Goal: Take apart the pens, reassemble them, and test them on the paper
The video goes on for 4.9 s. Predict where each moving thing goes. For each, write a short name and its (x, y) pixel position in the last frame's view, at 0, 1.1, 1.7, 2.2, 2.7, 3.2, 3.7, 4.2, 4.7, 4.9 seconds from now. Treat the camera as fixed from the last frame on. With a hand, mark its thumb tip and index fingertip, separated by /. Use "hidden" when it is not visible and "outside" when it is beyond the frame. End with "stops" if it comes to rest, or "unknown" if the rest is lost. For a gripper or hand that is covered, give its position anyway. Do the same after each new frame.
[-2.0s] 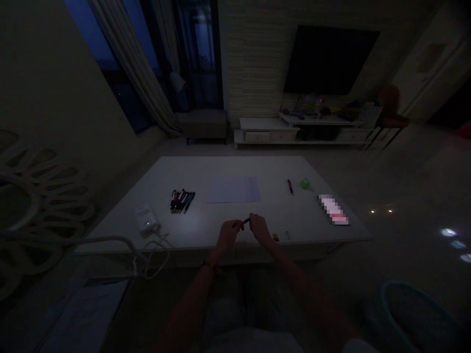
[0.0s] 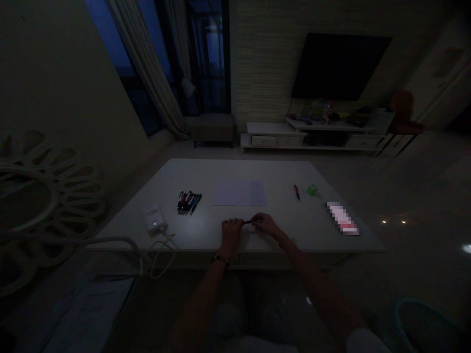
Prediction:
black pen grip section: (249, 222) (260, 212) (253, 210) stops
left hand: (242, 225)/(244, 224) (237, 225)/(241, 223) (238, 226)/(241, 223) (237, 226)/(241, 223) (239, 227)/(243, 224) (240, 224)/(241, 222) (247, 221)/(249, 217) (200, 229)/(200, 225) (242, 221)/(244, 217) (236, 222)/(241, 218)
right hand: (251, 219)/(253, 223) (263, 211)/(264, 211) (259, 209)/(257, 208) (261, 215)/(261, 215) (258, 219)/(256, 219) (262, 215)/(262, 215) (284, 221)/(283, 221) (307, 224)/(306, 223) (286, 223)/(285, 223) (257, 218)/(256, 216)

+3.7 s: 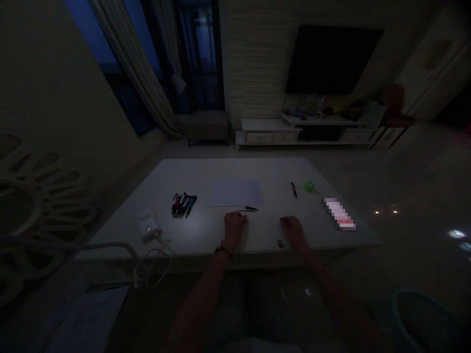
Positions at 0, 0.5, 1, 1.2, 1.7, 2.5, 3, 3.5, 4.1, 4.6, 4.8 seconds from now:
red retractable pen: (243, 217) (238, 219) (241, 221) (237, 220) (230, 215) (235, 217) (230, 218) (224, 218) (233, 219) (237, 218) (238, 219)
thin ink refill: (245, 211) (245, 211) (245, 211) (245, 211) (240, 212) (242, 214) (234, 213) (226, 211) (238, 213) (242, 214) (243, 214)
left hand: (245, 222)/(246, 218) (197, 233)/(196, 229) (239, 223)/(241, 219) (234, 224)/(238, 220) (227, 224)/(231, 215) (232, 224)/(236, 218) (235, 226)/(238, 222) (226, 217)/(228, 216) (235, 221)/(237, 221) stops
right hand: (282, 221)/(281, 220) (305, 222)/(304, 221) (285, 223)/(283, 222) (255, 218)/(253, 217) (245, 211)/(244, 211) (248, 214)/(245, 215) (241, 225)/(232, 219) (260, 215)/(257, 212) (251, 211)/(250, 210) (254, 211)/(250, 208) (250, 212)/(247, 212)

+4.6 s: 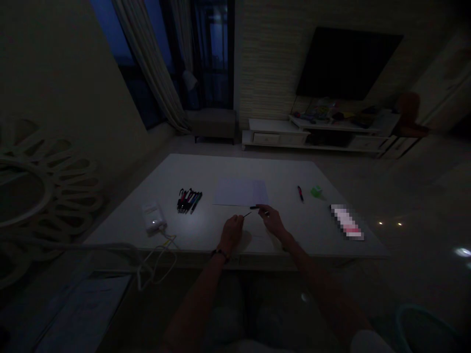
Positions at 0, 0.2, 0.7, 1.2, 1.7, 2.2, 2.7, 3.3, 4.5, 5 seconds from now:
red retractable pen: (241, 218) (243, 218) (244, 219) (243, 220) (244, 220) (243, 220) (244, 219) (245, 221) (249, 222) (250, 224)
black pen grip section: (255, 207) (255, 207) (255, 207) (255, 207) (255, 207) (259, 209) (256, 214) (250, 220) (254, 222) (254, 223)
right hand: (260, 212)/(256, 209) (256, 212)/(253, 212) (253, 213)/(251, 214) (255, 215)/(251, 216) (256, 219)/(253, 209) (263, 210)/(261, 209) (260, 215)/(258, 214) (252, 220)/(252, 221) (254, 217)/(257, 228) (255, 221)/(257, 228)

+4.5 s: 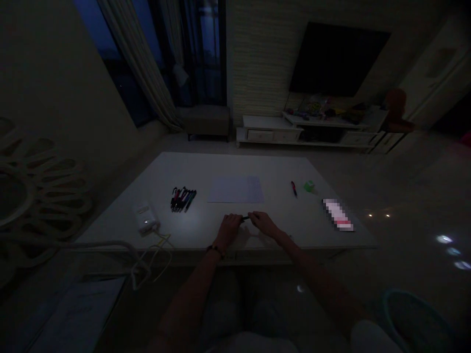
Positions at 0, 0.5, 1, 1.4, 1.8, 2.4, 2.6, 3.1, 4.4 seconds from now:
red retractable pen: (244, 219) (244, 220) (243, 221) (244, 221) (244, 222) (254, 218) (271, 208) (267, 181) (260, 187)
black pen grip section: (248, 218) (248, 219) (248, 220) (250, 221) (248, 221) (249, 210) (267, 213) (258, 185) (252, 189)
left hand: (242, 222)/(242, 220) (243, 223)/(243, 222) (243, 223)/(244, 219) (243, 224)/(245, 220) (242, 225)/(245, 220) (238, 221)/(238, 208) (229, 213)/(227, 202) stops
right hand: (248, 213)/(252, 223) (249, 217)/(251, 223) (248, 220)/(252, 224) (250, 219)/(252, 229) (248, 222)/(253, 231) (255, 225)/(253, 223) (266, 207)/(266, 210) (279, 172)/(273, 183) (252, 189)/(251, 190)

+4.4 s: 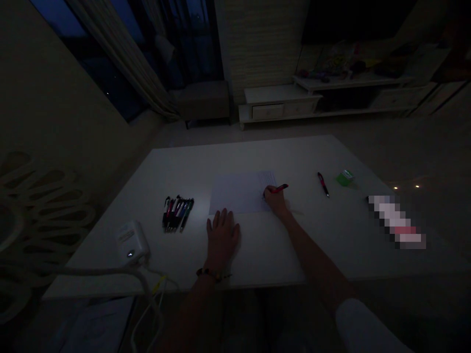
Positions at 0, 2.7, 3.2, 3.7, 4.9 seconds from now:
red retractable pen: (276, 189) (322, 188) stops
black pen grip section: (266, 194) (329, 196) stops
dark red and black pen: hidden hidden hidden (163, 210) (263, 241)
left hand: (237, 226)/(233, 212) (181, 231)/(180, 233) unknown
right hand: (266, 191)/(264, 193) (336, 203)/(333, 196) (324, 223)/(320, 216) (325, 221)/(321, 216) (272, 237)/(271, 255)

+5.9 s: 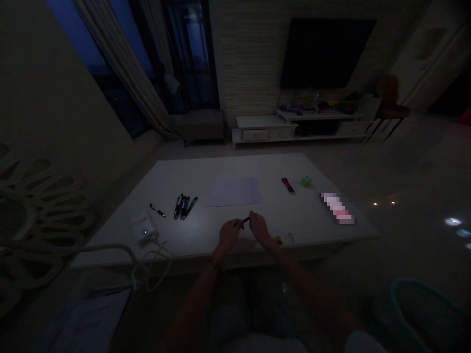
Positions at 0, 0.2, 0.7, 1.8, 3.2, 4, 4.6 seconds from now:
right hand: (250, 212)/(248, 223) (247, 215)/(249, 225) (247, 218)/(248, 223) stops

